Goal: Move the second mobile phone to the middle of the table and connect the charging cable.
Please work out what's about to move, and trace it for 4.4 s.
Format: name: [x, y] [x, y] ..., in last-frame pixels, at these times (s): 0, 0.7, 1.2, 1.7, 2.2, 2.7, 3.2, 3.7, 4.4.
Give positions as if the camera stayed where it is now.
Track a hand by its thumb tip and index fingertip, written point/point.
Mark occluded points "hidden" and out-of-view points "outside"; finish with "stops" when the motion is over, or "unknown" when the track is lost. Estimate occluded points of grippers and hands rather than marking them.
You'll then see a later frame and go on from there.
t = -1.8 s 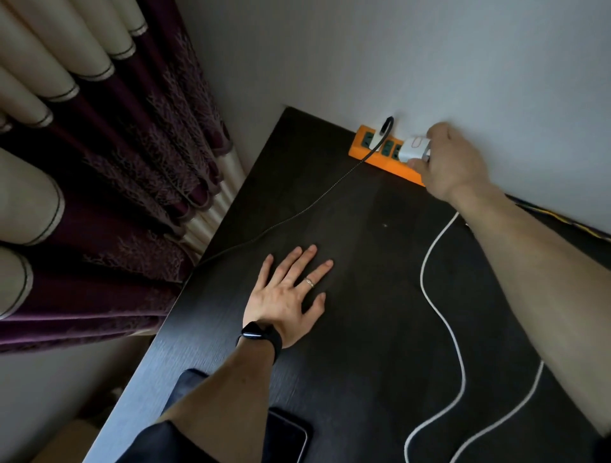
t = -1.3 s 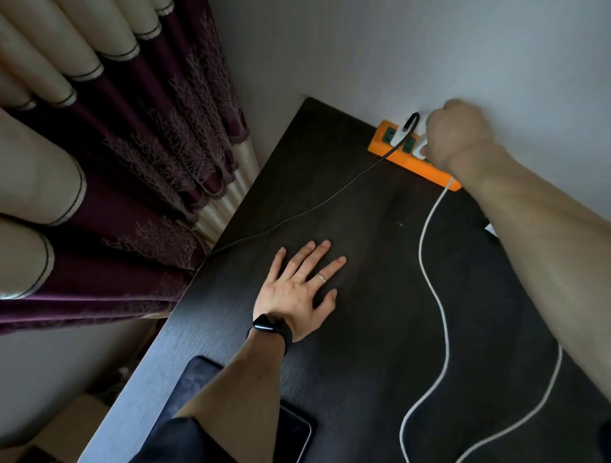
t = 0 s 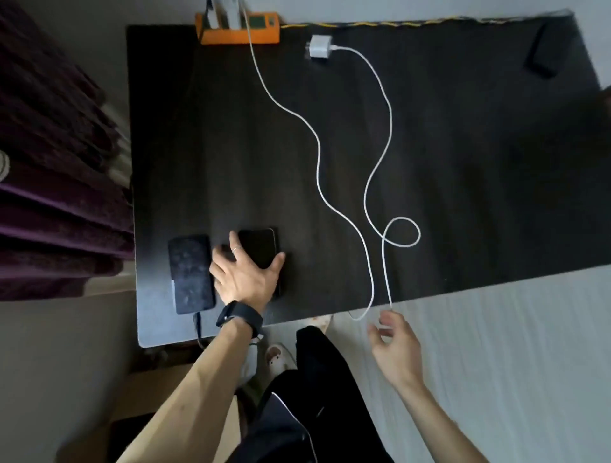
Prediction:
black phone with silver rim: [258, 258] [301, 345] [349, 380] [402, 364] [428, 332] [430, 350] [418, 355] [421, 351] [357, 372]
white charging cable: [319, 177] [304, 202] [307, 194] [317, 204] [354, 194] [351, 183] [345, 190] [320, 164] [291, 196]
left hand: [280, 255]/[232, 236] [301, 349]/[315, 351] [356, 376]/[360, 368] [415, 348]/[419, 351] [406, 337]/[404, 346] [401, 345]/[416, 358] [402, 366]/[391, 349] [414, 375]/[406, 332] [344, 388]/[342, 345]
right hand: [370, 326]/[378, 315] [367, 312]/[357, 324] [380, 337]/[359, 345] [488, 409]/[491, 394] [550, 376]/[544, 384] [498, 433]/[494, 418] [488, 433]/[483, 423] [467, 422]/[463, 415] [384, 414]/[366, 394]

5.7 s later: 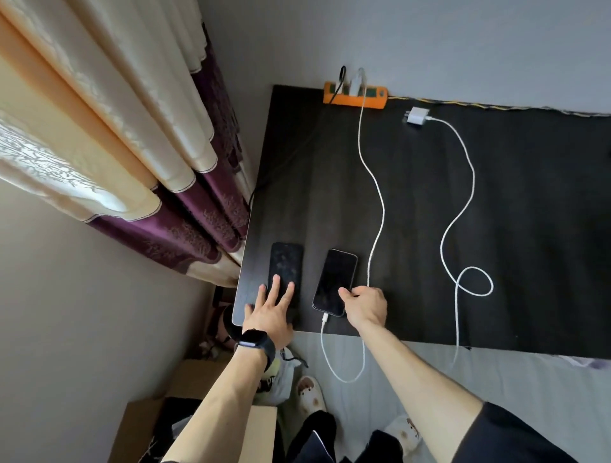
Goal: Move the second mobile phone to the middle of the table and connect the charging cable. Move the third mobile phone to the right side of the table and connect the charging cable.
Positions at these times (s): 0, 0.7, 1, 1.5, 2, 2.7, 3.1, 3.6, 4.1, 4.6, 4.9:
large black phone: outside outside outside outside outside outside outside outside outside [605, 311] [533, 339]
left hand: [288, 321]/[290, 281] [286, 314]/[291, 278] [339, 327]/[335, 303] [574, 425]/[559, 390] outside outside outside outside outside outside outside/[607, 367]
right hand: [344, 288]/[347, 303] [344, 286]/[354, 279] [435, 339]/[433, 335] outside outside outside outside outside outside outside outside

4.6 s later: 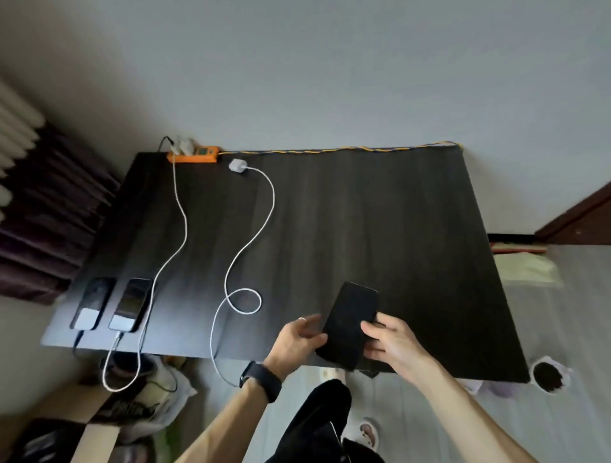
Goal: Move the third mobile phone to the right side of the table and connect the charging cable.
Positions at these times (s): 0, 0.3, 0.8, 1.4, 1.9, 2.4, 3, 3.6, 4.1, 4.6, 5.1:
large black phone: [348, 325] [285, 359] [199, 325] [196, 320] [193, 319] [195, 314] stops
white charger plug: [238, 166] [238, 166] [238, 166] [238, 166] [238, 166] [238, 166] [238, 166] [220, 161] [200, 148] [193, 149] [191, 147]
long white charging cable: [232, 264] [232, 264] [232, 264] [232, 264] [232, 264] [232, 264] [232, 264] [249, 239] [229, 212] [222, 211] [219, 211]
left hand: [325, 337]/[322, 320] [256, 385]/[264, 372] [122, 330]/[125, 308] [113, 342]/[123, 311] [109, 331]/[123, 312] [136, 236]/[138, 223] [152, 218]/[145, 205] stops
right hand: [361, 325]/[354, 318] [285, 384]/[287, 376] [188, 341]/[190, 336] [173, 332]/[182, 331] [162, 332]/[172, 305] [184, 243]/[199, 238] [222, 165]/[246, 160] [211, 160]/[223, 153] [191, 147]/[198, 140] [184, 149]/[193, 142] [184, 152]/[188, 139]

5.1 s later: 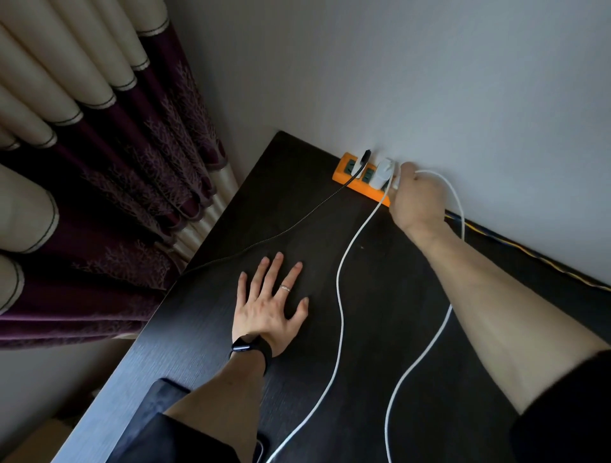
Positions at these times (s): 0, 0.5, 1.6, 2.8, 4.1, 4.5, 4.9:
long white charging cable: [430, 347] [420, 345] [431, 315] outside outside outside outside
left hand: [305, 295]/[295, 257] [304, 294]/[294, 256] [301, 293]/[290, 257] outside outside outside outside
right hand: [394, 190]/[409, 169] [389, 215]/[403, 173] [351, 348]/[373, 310] outside outside outside outside

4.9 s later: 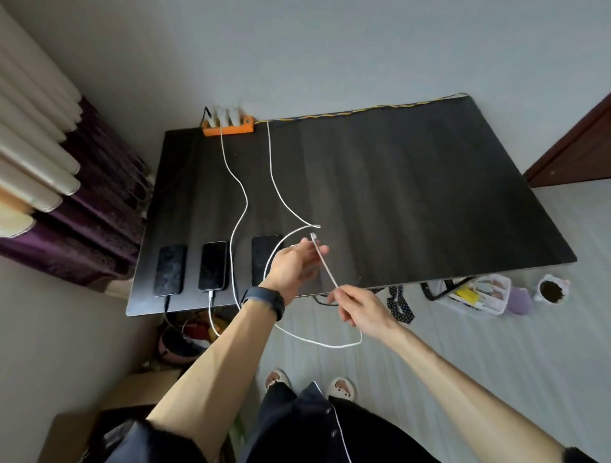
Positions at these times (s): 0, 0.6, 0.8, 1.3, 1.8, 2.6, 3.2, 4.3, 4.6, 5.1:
large black phone: [266, 258] [266, 258] [266, 258] [266, 262] [267, 249] [302, 246] [296, 241] [276, 292] [268, 270] [273, 270]
long white charging cable: [270, 260] [317, 260] [307, 253] [311, 252] [311, 251] [292, 215] [282, 200] [311, 237] stops
left hand: [311, 239]/[322, 244] [330, 296]/[333, 298] [301, 284]/[297, 282] [281, 269]/[245, 255] [269, 234]/[269, 248] [293, 251]/[294, 249] [298, 250]/[294, 245] [258, 292]/[255, 290] [230, 279]/[220, 255] [226, 291]/[218, 261]
right hand: [337, 291]/[329, 304] [329, 248]/[324, 255] [321, 263]/[319, 271] [315, 262]/[313, 260] [324, 266]/[320, 266] [326, 270]/[328, 293] [334, 271]/[335, 293] [280, 292]/[284, 293] [268, 276]/[271, 274] [263, 269]/[280, 273]

